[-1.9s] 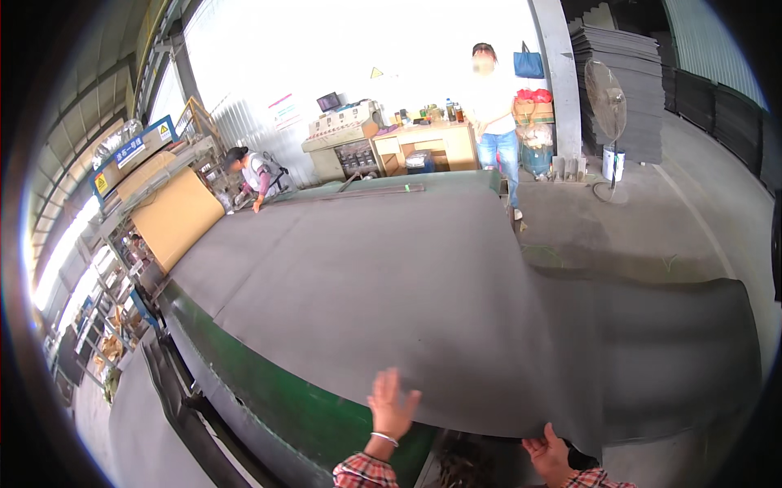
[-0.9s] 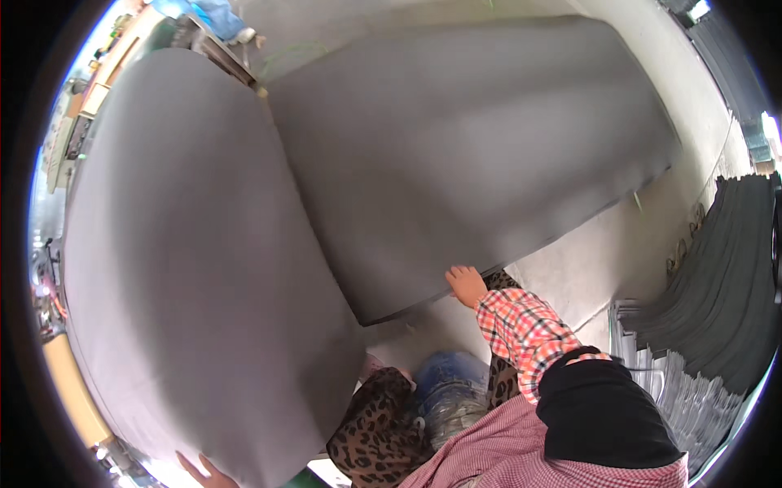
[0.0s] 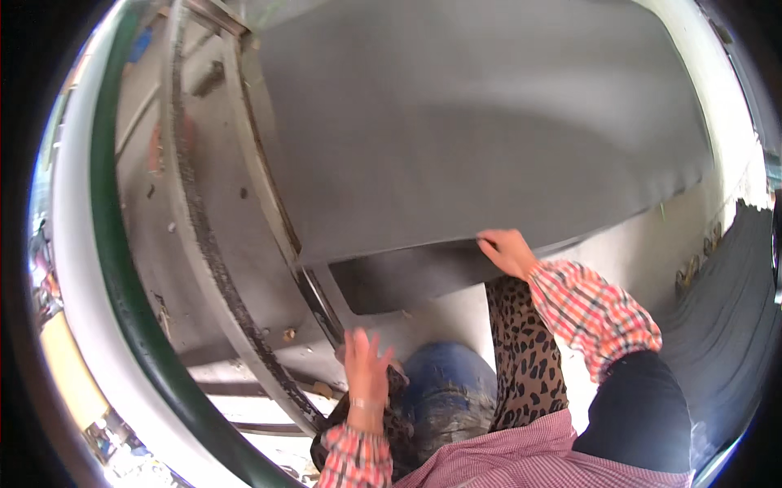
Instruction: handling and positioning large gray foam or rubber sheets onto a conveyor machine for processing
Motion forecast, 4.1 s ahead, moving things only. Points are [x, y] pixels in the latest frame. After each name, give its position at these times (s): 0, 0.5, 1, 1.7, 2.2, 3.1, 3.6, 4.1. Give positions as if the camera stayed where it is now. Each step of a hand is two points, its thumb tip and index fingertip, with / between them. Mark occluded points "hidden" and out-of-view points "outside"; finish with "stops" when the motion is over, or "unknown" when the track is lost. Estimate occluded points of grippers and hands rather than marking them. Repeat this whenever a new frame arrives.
large gray foam sheet: [477, 128] hidden hidden hidden hidden [114, 379] [181, 260] hidden
large gray foam sheet: [403, 278] [403, 278] [403, 278] [403, 278] [403, 278] [403, 278] [493, 136] [492, 156]
right hand: [485, 246]/[482, 240] [678, 251]/[674, 232] outside [318, 474]/[278, 467] [229, 432]/[194, 407] [275, 429]/[246, 408] [474, 288]/[469, 260] [466, 279]/[460, 268]

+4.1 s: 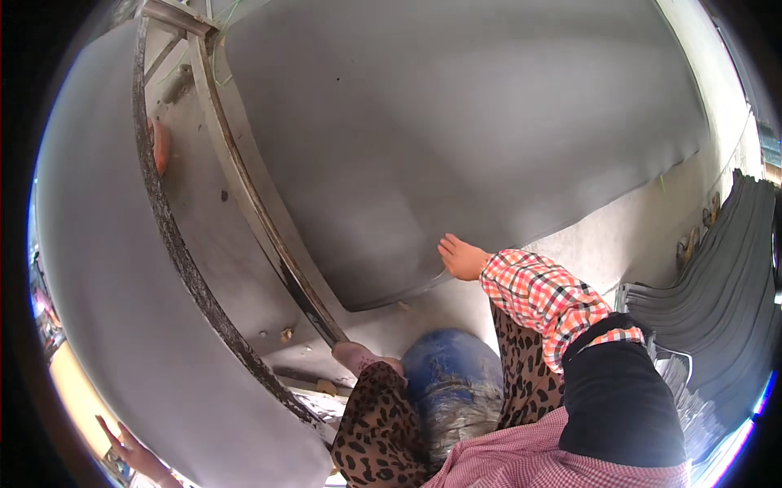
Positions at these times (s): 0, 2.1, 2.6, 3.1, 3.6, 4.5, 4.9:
large gray foam sheet: [458, 134] [100, 386] [94, 362] [106, 367] [157, 290] [59, 323] [59, 323]
large gray foam sheet: hidden hidden hidden hidden hidden [454, 136] [557, 46]
left hand: [126, 450]/[113, 444] [201, 452]/[172, 437] [195, 451]/[170, 438] [198, 463]/[174, 456] [188, 477]/[169, 475] [370, 321]/[372, 327] [295, 256]/[305, 245]
right hand: [443, 269]/[435, 258] outside [189, 457]/[155, 431] [175, 468]/[142, 455] [482, 250]/[485, 227] [450, 275]/[449, 268] [497, 259]/[497, 255]

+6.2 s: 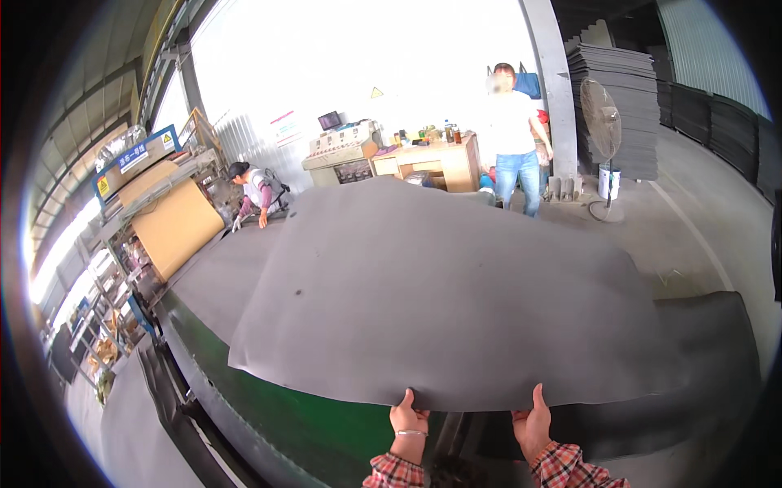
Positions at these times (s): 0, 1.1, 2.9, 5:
large gray foam sheet: [440, 299] [412, 320] [243, 267] [243, 267]
large gray foam sheet: [703, 366] [703, 366] [607, 386] [460, 317]
left hand: [409, 389]/[409, 387] [333, 406]/[334, 404] outside [306, 404]/[313, 402]
right hand: [544, 384]/[533, 384] [573, 385]/[571, 390] [544, 465]/[546, 462] [484, 431]/[476, 414]

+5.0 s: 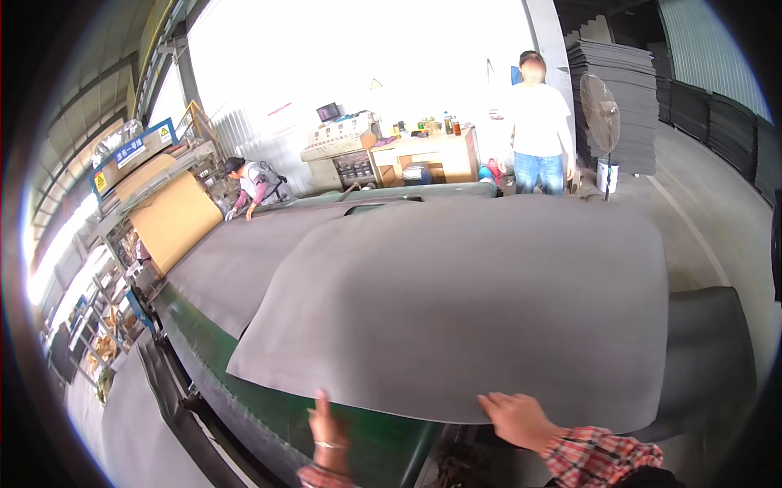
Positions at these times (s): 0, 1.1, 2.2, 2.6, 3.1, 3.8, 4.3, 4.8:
large gray foam sheet: [458, 305] [389, 307] [391, 326] [213, 266] stops
large gray foam sheet: [706, 354] [706, 354] [706, 354] [584, 358] [607, 328] [552, 285] [457, 313] [435, 298]
left hand: [302, 402]/[307, 400] [369, 398]/[347, 384] [309, 363]/[299, 349] [509, 450]/[505, 434] [517, 380]/[509, 389] [307, 226]/[305, 215] [304, 395]/[274, 405] [345, 415]/[348, 415]
right hand: [489, 420]/[479, 403] [447, 437]/[435, 423] [540, 457]/[545, 443] [542, 460]/[540, 452] [581, 415]/[580, 417] [683, 399]/[690, 367] [528, 427]/[519, 408] [522, 449]/[515, 431]

